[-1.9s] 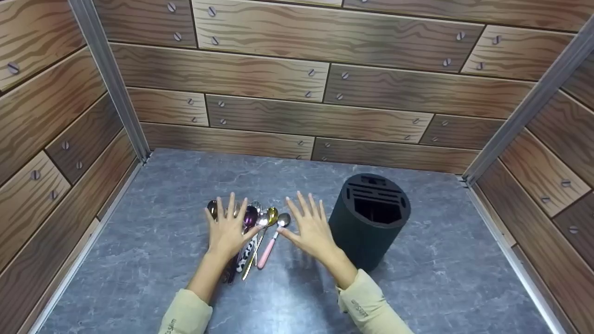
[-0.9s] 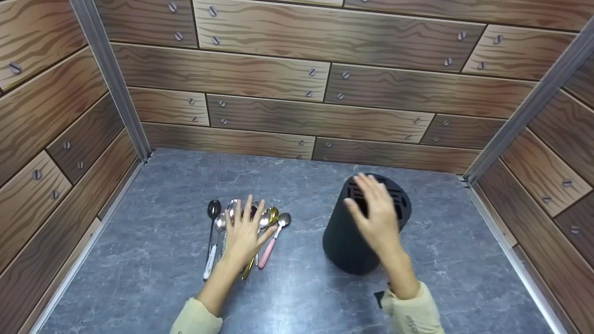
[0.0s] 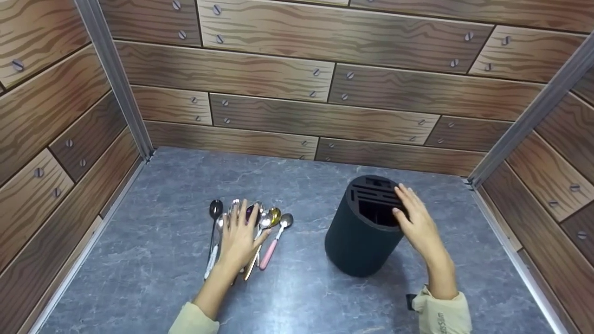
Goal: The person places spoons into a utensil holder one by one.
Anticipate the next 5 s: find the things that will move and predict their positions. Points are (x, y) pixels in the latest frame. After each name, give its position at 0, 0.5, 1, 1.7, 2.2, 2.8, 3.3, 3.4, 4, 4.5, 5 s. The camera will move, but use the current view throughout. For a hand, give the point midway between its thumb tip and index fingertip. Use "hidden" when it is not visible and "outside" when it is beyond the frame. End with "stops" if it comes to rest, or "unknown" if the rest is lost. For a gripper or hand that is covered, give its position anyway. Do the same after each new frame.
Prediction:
left hand: (273, 220) (272, 221) (272, 226) (283, 241) (283, 245) (281, 241) (283, 241) (283, 241) (282, 244) (287, 245) (292, 238)

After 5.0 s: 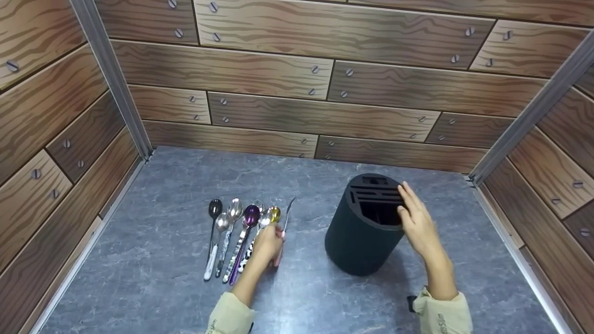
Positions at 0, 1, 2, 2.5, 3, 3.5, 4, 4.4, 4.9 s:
pink-handled spoon: (283, 234) (295, 220) (302, 217) (305, 211) (312, 205) (318, 197) (324, 194) (330, 192) (337, 190)
left hand: (291, 237) (305, 225) (310, 223) (314, 218) (319, 211) (326, 205) (333, 201) (339, 201) (345, 197)

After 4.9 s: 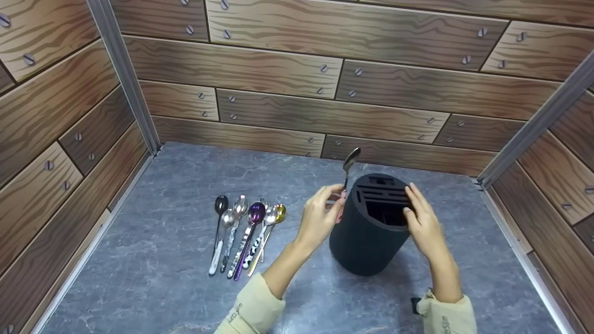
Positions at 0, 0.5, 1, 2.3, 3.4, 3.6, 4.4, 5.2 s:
pink-handled spoon: (344, 188) (360, 182) (372, 181) (373, 189) (373, 190) (370, 194) (367, 195) (393, 217)
left hand: (352, 196) (366, 192) (378, 191) (382, 198) (380, 199) (378, 200) (375, 200) (361, 208)

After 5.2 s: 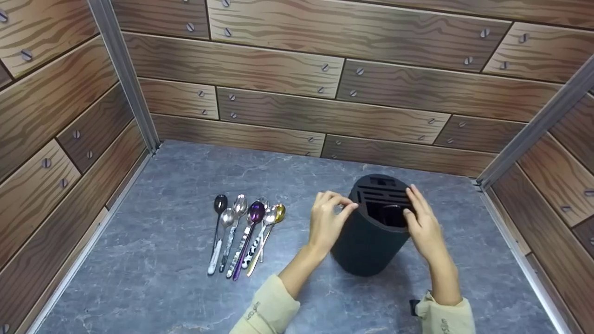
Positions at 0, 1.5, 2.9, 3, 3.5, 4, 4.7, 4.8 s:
left hand: (361, 209) (292, 217) (273, 233) (271, 234) (269, 234) (268, 234) (273, 236) (275, 237)

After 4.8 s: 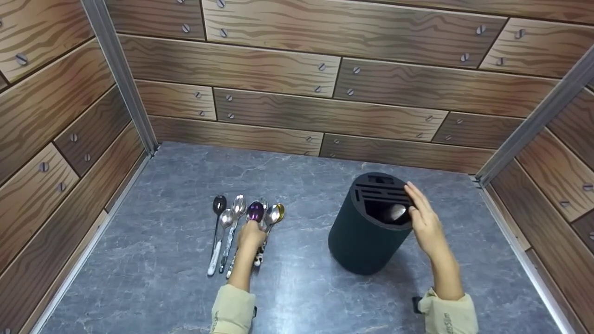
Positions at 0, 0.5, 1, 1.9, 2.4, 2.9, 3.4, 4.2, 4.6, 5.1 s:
spoon with black-and-white spotted handle: (265, 236) (269, 232) (275, 228) (283, 224) (287, 222) (289, 219) (296, 216) (307, 212) (313, 210) (320, 203)
left hand: (274, 237) (278, 232) (286, 228) (294, 224) (297, 221) (299, 219) (304, 217) (316, 213) (322, 211) (328, 205)

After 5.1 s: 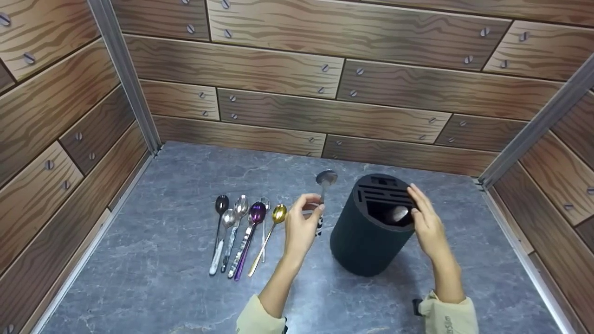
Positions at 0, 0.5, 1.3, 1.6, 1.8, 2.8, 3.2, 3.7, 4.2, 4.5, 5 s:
spoon with black-and-white spotted handle: (322, 204) (330, 198) (348, 188) (360, 186) (372, 188) (382, 206) (390, 217) stops
left hand: (330, 205) (340, 201) (357, 189) (369, 187) (379, 190) (383, 208) (362, 209) (337, 210) (318, 216) (309, 221) (294, 230)

